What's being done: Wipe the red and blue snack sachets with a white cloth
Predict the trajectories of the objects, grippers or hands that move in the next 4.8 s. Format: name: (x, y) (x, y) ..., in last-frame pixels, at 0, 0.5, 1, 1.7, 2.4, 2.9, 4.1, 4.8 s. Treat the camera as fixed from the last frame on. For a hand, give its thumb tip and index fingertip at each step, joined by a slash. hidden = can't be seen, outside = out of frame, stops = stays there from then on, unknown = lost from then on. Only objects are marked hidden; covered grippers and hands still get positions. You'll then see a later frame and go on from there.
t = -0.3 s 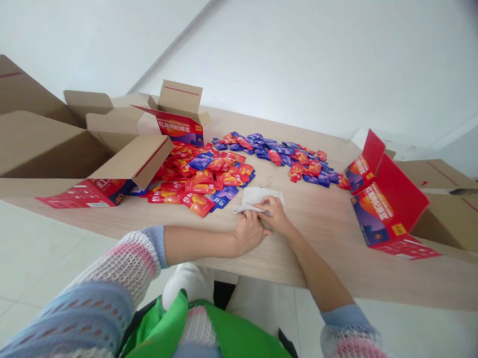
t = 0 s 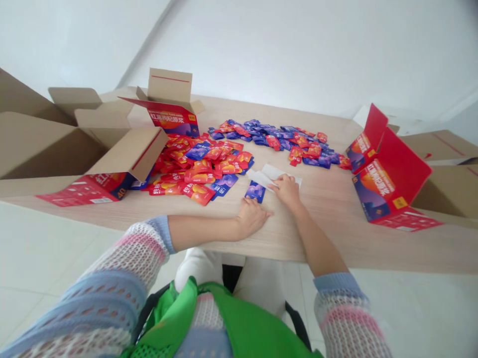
white cloth: (269, 178) (255, 186) (263, 178) (276, 171) (272, 178) (279, 177) (265, 186) (254, 192)
blue snack sachet: (255, 192) (254, 175) (254, 189) (249, 181) (259, 187) (263, 187) (252, 189) hidden
left hand: (271, 214)/(255, 205) (273, 219)/(255, 205) (273, 209)/(256, 204) (263, 193)/(256, 182) (254, 182)/(260, 179) (254, 183)/(261, 181) (256, 186)/(263, 182) unknown
right hand: (269, 185)/(270, 183) (259, 196)/(256, 189) (266, 184)/(265, 177) (286, 176)/(281, 179) (270, 183)/(271, 172) (276, 180)/(276, 173) (263, 188)/(260, 177) (253, 198)/(255, 179)

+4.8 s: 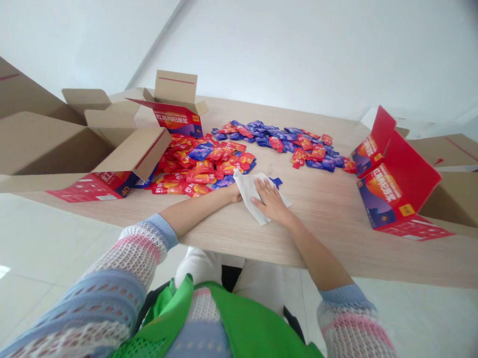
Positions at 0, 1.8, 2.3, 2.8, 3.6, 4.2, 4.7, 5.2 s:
white cloth: (254, 194) (259, 183) (287, 182) (284, 181) (293, 177) (286, 181) (298, 188) (262, 181)
blue snack sachet: hidden (255, 191) (212, 120) (209, 133) (205, 148) (205, 148) hidden hidden
red snack sachet: (276, 144) (276, 144) (276, 144) (276, 144) (276, 141) (276, 170) (276, 207) (272, 203)
right hand: (254, 199)/(256, 181) (264, 191)/(261, 185) (296, 176)/(297, 179) (294, 176)/(295, 180) (305, 174)/(301, 177) (297, 174)/(295, 179) (317, 178)/(312, 179) (260, 195)/(260, 184)

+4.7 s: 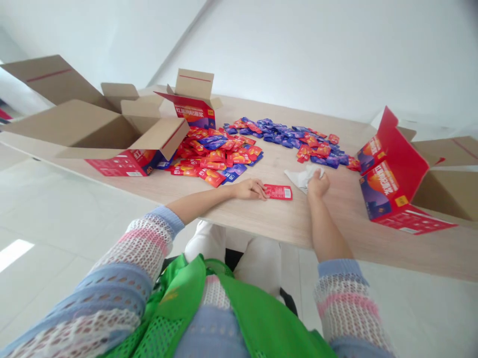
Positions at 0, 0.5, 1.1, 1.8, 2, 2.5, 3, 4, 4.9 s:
white cloth: (300, 179) (267, 170) (271, 171) (281, 172) (295, 170) (271, 181) (280, 173) (274, 172) (269, 177)
red snack sachet: (278, 192) (275, 189) (273, 186) (270, 178) (273, 174) (272, 179) (271, 184) (266, 185) (265, 189)
left hand: (262, 198)/(267, 200) (265, 189)/(262, 184) (277, 187)/(267, 174) (270, 183)/(273, 169) (270, 183)/(272, 171) (268, 187)/(271, 181) (264, 189)/(269, 179) (262, 186)/(265, 184) (262, 186)/(266, 186)
right hand: (319, 170)/(315, 172) (264, 182)/(265, 173) (278, 171)/(274, 170) (279, 172)/(279, 173) (289, 169)/(291, 173) (275, 170)/(273, 172) (279, 171)/(281, 175) (264, 172)/(269, 177) (263, 183)/(268, 183)

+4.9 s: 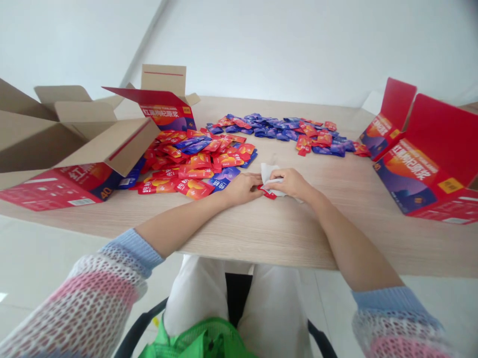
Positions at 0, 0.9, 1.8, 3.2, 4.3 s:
white cloth: (270, 179) (266, 175) (285, 163) (293, 159) (272, 169)
red snack sachet: (268, 194) (266, 192) (273, 181) (266, 167) (256, 174)
left hand: (265, 192)/(269, 191) (263, 190)/(264, 189) (262, 189)/(270, 181) (248, 173)/(258, 167) (249, 181)/(254, 176)
right hand: (265, 187)/(271, 186) (261, 185)/(265, 180) (279, 168)/(282, 166) (292, 157)/(294, 158) (267, 175)/(269, 173)

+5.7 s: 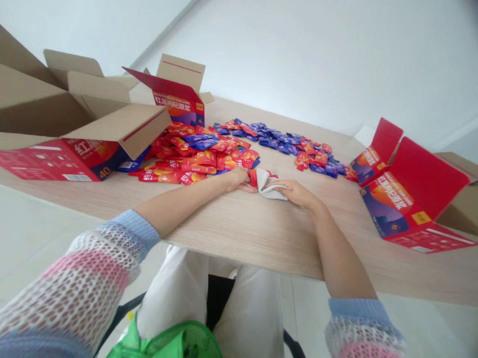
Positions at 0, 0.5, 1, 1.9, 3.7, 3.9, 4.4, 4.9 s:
white cloth: (269, 186) (274, 172) (268, 187) (279, 169) (261, 185) (268, 182) (281, 173) (282, 173)
red snack sachet: (253, 178) (260, 181) (261, 180) (262, 179) hidden (253, 179) (210, 119) (199, 132)
left hand: (253, 183)/(259, 181) (252, 186)/(259, 184) (254, 186)/(260, 182) (254, 186)/(258, 183) (262, 179)/(259, 181) (255, 182)/(254, 186) (193, 126)/(195, 118) (191, 135)/(189, 134)
right hand: (275, 188)/(265, 187) (282, 176)/(278, 169) (270, 191)/(261, 188) (280, 178)/(274, 166) (271, 189)/(268, 176) (285, 183)/(281, 176) (297, 183)/(294, 181) (296, 184)/(295, 180)

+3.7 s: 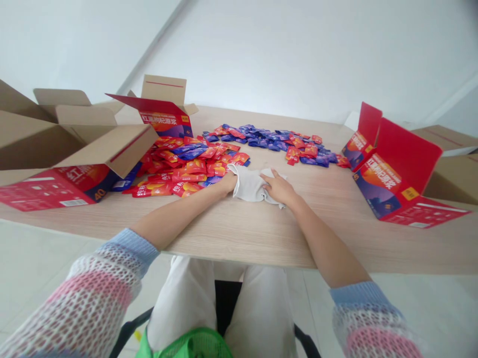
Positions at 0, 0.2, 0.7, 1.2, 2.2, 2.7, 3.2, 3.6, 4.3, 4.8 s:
white cloth: (253, 185) (260, 181) (272, 170) (272, 170) (274, 180) (287, 184) (268, 180) (285, 173) (296, 190) (294, 188)
red snack sachet: hidden (243, 180) (192, 130) (186, 143) hidden hidden hidden hidden hidden hidden
blue snack sachet: hidden hidden hidden hidden hidden hidden (269, 157) (263, 164) (276, 186) (269, 192)
left hand: (251, 179)/(249, 181) (245, 183)/(245, 186) (177, 138)/(178, 131) (178, 147)/(177, 146) (283, 150)/(283, 138) (284, 159)/(284, 151) (261, 169)/(264, 168) (255, 167)/(257, 160) (274, 197)/(267, 193) (270, 211)/(260, 198)
right hand: (263, 187)/(259, 175) (276, 179)/(272, 174) (288, 178)/(286, 177) (288, 179)/(287, 175) (276, 179)/(272, 177) (261, 186)/(270, 173) (280, 181)/(280, 177) (301, 169)/(302, 167) (286, 176)/(300, 173) (290, 172)/(292, 173)

